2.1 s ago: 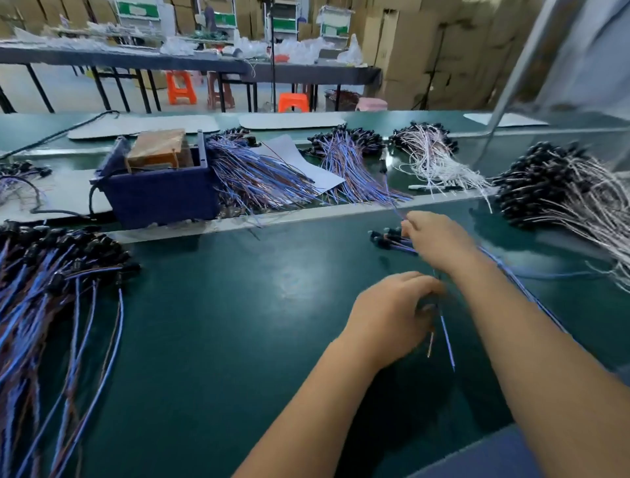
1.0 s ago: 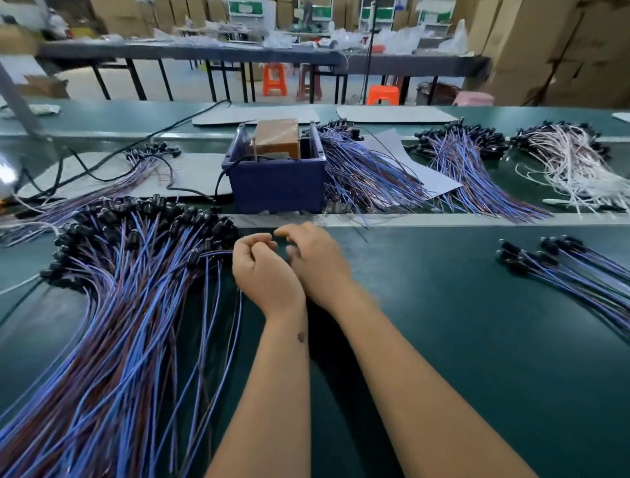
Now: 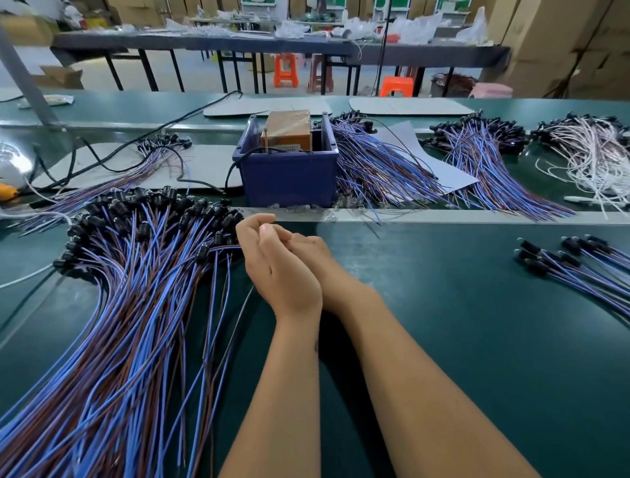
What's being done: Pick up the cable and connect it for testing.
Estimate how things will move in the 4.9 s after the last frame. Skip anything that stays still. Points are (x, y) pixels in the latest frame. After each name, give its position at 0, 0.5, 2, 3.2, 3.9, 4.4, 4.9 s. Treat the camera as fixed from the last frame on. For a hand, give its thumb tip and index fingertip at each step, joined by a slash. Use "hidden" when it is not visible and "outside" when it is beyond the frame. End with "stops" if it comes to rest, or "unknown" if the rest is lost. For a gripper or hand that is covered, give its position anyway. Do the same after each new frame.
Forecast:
blue and brown cable with bulb socket: (248, 296) (270, 234) (341, 268) (350, 280) stops
left hand: (263, 232)/(279, 223) (295, 231)/(305, 247) (334, 233)/(348, 242) (278, 240)/(288, 245) (268, 230)/(285, 236) (269, 228)/(287, 230) (267, 227)/(285, 228)
right hand: (268, 260)/(270, 267) (359, 219)/(352, 222) (358, 224)/(348, 229) (338, 247)/(335, 258) (339, 241)/(336, 251) stops

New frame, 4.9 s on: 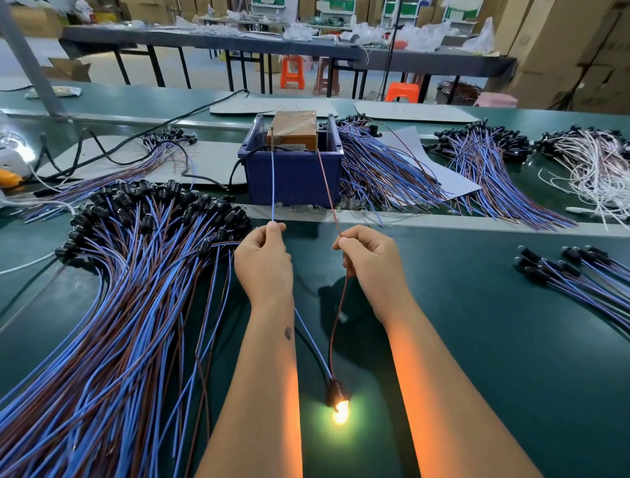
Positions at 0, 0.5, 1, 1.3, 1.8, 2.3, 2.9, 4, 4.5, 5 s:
blue and brown cable with bulb socket: (346, 278) (346, 280) (347, 279) (338, 279) (323, 267) (336, 230) (482, 294) hidden hidden hidden
blue and brown cable with bulb socket: hidden hidden hidden hidden hidden hidden hidden hidden (184, 269) (232, 242)
left hand: (270, 225)/(288, 227) (271, 226)/(289, 227) (273, 225)/(291, 227) (315, 220)/(331, 223) (290, 218)/(304, 223) (318, 226)/(318, 231) (483, 323)/(491, 326) (327, 249)/(344, 242) unknown
right hand: (339, 242)/(335, 252) (339, 242)/(334, 251) (341, 241)/(336, 252) (333, 242)/(328, 252) (310, 253)/(311, 252) (410, 212)/(401, 217) (466, 243)/(457, 253) (382, 259)/(378, 234) (281, 260)/(255, 256) (316, 229)/(309, 225)

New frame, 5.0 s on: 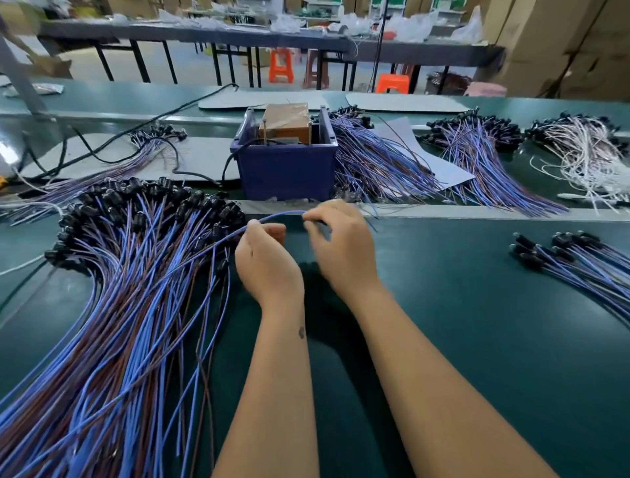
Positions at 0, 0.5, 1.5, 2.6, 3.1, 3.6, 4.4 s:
blue and brown cable with bulb socket: (228, 238) (315, 298) (329, 272) (336, 278) (329, 280) stops
left hand: (254, 228)/(280, 229) (301, 225)/(321, 230) (314, 225)/(323, 231) (295, 230)/(295, 244) (292, 227)/(300, 231) (287, 219)/(298, 226) (286, 218)/(296, 222)
right hand: (313, 222)/(306, 219) (395, 219)/(363, 250) (320, 238)/(313, 242) (347, 245)/(340, 243) (339, 246)/(334, 243) (339, 245)/(333, 242) (338, 238)/(331, 235)

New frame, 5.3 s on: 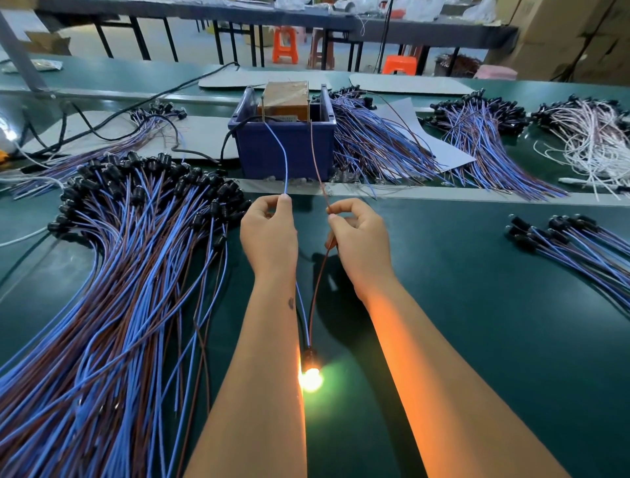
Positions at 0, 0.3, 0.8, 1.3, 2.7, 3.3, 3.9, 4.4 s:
blue and brown cable with bulb socket: (327, 253) (327, 253) (310, 245) (336, 208) hidden hidden hidden hidden
blue and brown cable with bulb socket: hidden hidden hidden hidden hidden (226, 275) (282, 184) (313, 217)
left hand: (281, 195)/(292, 200) (284, 195)/(293, 199) (313, 193)/(327, 193) (320, 202)/(324, 203) (279, 218)/(288, 202) (243, 224)/(247, 206) (269, 196)/(262, 187) (317, 207)/(329, 191)
right hand: (333, 216)/(327, 211) (334, 214)/(327, 210) (327, 215)/(311, 204) (366, 190)/(345, 188) (312, 230)/(310, 198) (240, 221)/(236, 217) (341, 215)/(335, 214) (336, 199)/(328, 208)

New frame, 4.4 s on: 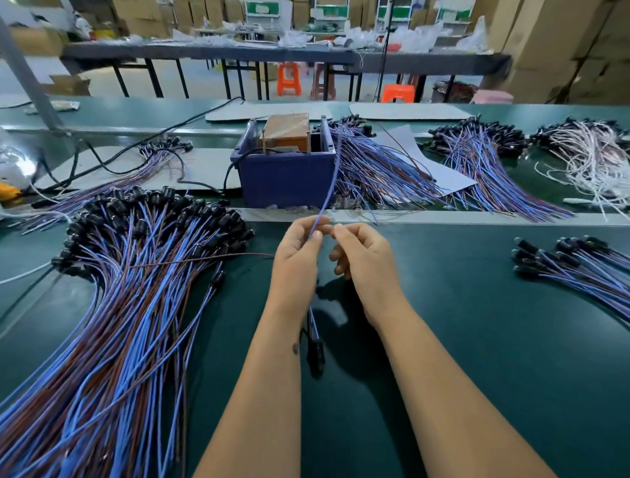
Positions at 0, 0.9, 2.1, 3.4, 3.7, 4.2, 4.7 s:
blue and brown cable with bulb socket: (313, 246) (327, 265) (322, 272) (348, 266) (329, 267) (321, 270) (320, 270)
left hand: (317, 235)/(329, 219) (290, 258)/(297, 246) (279, 234)/(274, 228) (266, 232)/(275, 226) (269, 231)/(280, 224) (267, 229)/(274, 221) (263, 229)/(268, 220)
right hand: (336, 228)/(328, 237) (326, 243)/(324, 257) (311, 249)/(308, 257) (346, 224)/(329, 226) (326, 240)/(314, 247) (318, 249)/(312, 262) (317, 254)/(313, 268)

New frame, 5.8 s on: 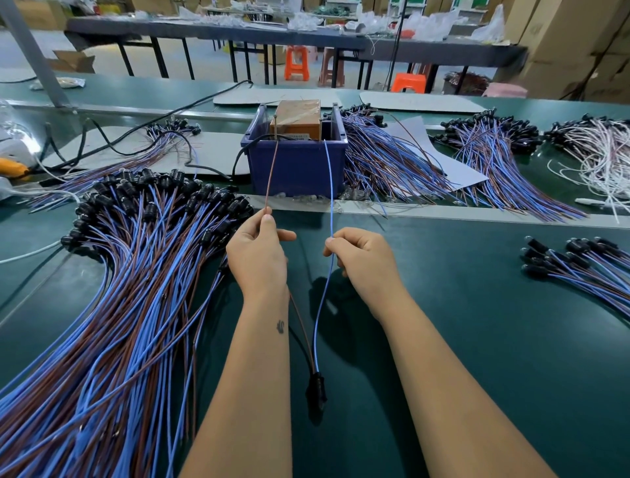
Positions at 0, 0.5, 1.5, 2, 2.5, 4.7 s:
blue and brown cable with bulb socket: (331, 261) (327, 260) (327, 260) (310, 256) (298, 258) hidden
left hand: (265, 217)/(270, 208) (263, 216)/(271, 208) (264, 216)/(269, 206) (295, 208)/(312, 204) (277, 216)/(296, 212) unknown
right hand: (328, 241)/(328, 257) (324, 242)/(322, 257) (322, 239)/(318, 255) (305, 243)/(301, 254) (291, 267)/(285, 234) (251, 240)/(225, 220)

